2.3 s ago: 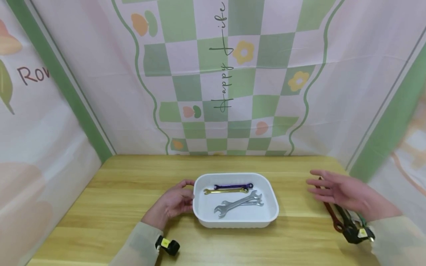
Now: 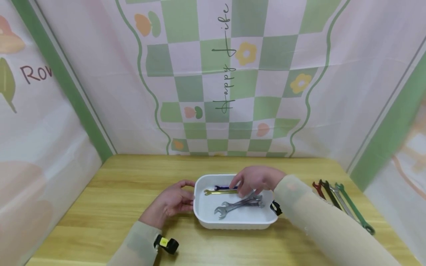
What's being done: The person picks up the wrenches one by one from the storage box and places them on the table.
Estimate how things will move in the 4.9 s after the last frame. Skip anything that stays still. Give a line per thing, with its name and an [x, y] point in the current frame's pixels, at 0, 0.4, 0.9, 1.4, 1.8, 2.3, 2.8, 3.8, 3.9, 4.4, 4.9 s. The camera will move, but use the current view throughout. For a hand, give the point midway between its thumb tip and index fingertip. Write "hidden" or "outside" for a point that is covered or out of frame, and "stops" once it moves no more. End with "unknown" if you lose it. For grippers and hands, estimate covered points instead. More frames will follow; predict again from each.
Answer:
large silver open-end wrench: [238, 205] [238, 205] [237, 205] [238, 204] [234, 203] [234, 202] [234, 202] [233, 194] [233, 194] [232, 191] [231, 182]
right hand: [244, 193] [242, 199] [241, 204] [241, 203] [237, 201] [236, 201] [236, 200] [235, 194] [235, 192] [233, 187] [236, 178]

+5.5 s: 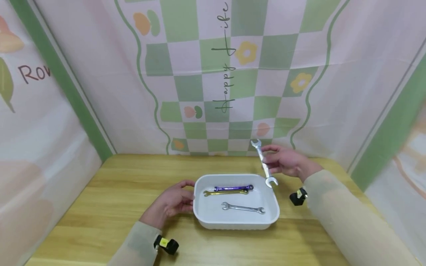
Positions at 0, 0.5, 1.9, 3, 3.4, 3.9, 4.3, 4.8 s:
large silver open-end wrench: [264, 163] [299, 177] [313, 205] [319, 207] [321, 207] [316, 201] stops
right hand: [270, 156] [304, 168] [318, 199] [326, 202] [328, 202] [328, 183] [322, 156] [283, 151]

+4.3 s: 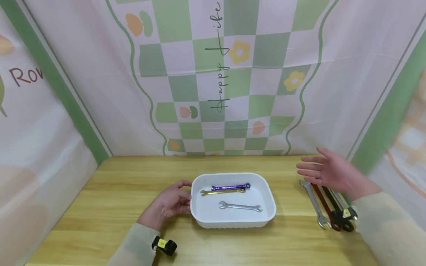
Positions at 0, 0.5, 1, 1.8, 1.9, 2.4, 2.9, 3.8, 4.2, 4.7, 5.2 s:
small silver open-end wrench: [240, 206] [240, 206] [240, 206] [240, 200] [240, 200] [238, 206] [230, 212] hidden hidden [232, 223] [231, 215]
right hand: [317, 153] [278, 150] [243, 180] [243, 187] [245, 188] [239, 196] [231, 203] [227, 216] [230, 222] [234, 225] [235, 214]

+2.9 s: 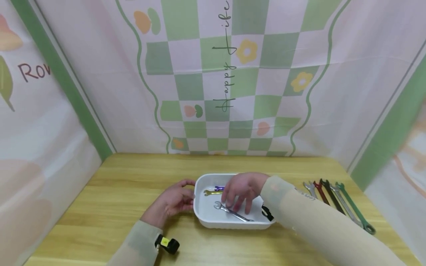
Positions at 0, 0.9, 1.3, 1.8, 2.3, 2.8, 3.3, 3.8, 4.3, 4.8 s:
small silver open-end wrench: [234, 213] hidden hidden [236, 224] [235, 216] [234, 195] [240, 179] [263, 167] [290, 178] [301, 199]
right hand: [234, 204] [231, 216] [234, 223] [238, 226] [239, 215] [237, 192] [244, 173] [269, 161] [295, 171] [306, 192]

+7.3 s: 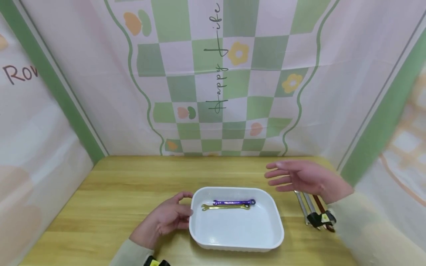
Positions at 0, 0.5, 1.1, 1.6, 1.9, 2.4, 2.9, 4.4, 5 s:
purple combination wrench: [234, 202] [234, 202] [234, 202] [233, 211] [235, 215] [236, 215] [234, 217] [237, 217] [240, 209]
right hand: [280, 168] [250, 181] [235, 197] [235, 204] [236, 208] [239, 208] [236, 208] [236, 207] [240, 196]

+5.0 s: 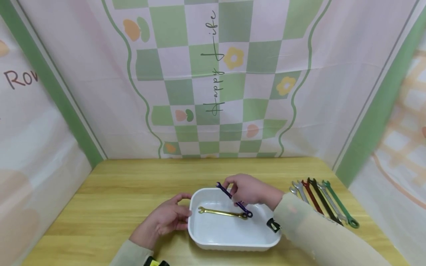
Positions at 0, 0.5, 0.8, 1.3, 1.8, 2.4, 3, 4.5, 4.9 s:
purple combination wrench: [234, 199] [247, 185] [265, 177] [285, 194] [289, 204] [292, 205] [294, 205] [290, 192] [290, 192]
right hand: [237, 196] [251, 178] [270, 171] [290, 186] [295, 198] [301, 201] [304, 202] [230, 195] [230, 213]

